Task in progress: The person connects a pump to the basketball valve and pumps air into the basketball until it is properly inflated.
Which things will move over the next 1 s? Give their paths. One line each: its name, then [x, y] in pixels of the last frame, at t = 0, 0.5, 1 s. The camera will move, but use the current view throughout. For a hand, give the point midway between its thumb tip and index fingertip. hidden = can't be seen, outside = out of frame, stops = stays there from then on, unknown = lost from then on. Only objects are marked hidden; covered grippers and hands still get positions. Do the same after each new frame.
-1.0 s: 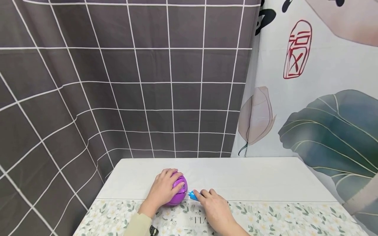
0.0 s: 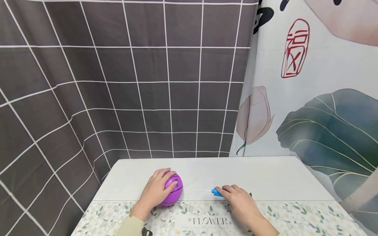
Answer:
small blue hand pump: [220, 192] [228, 193] [229, 196]
right hand: [224, 194] [231, 194] [232, 198]

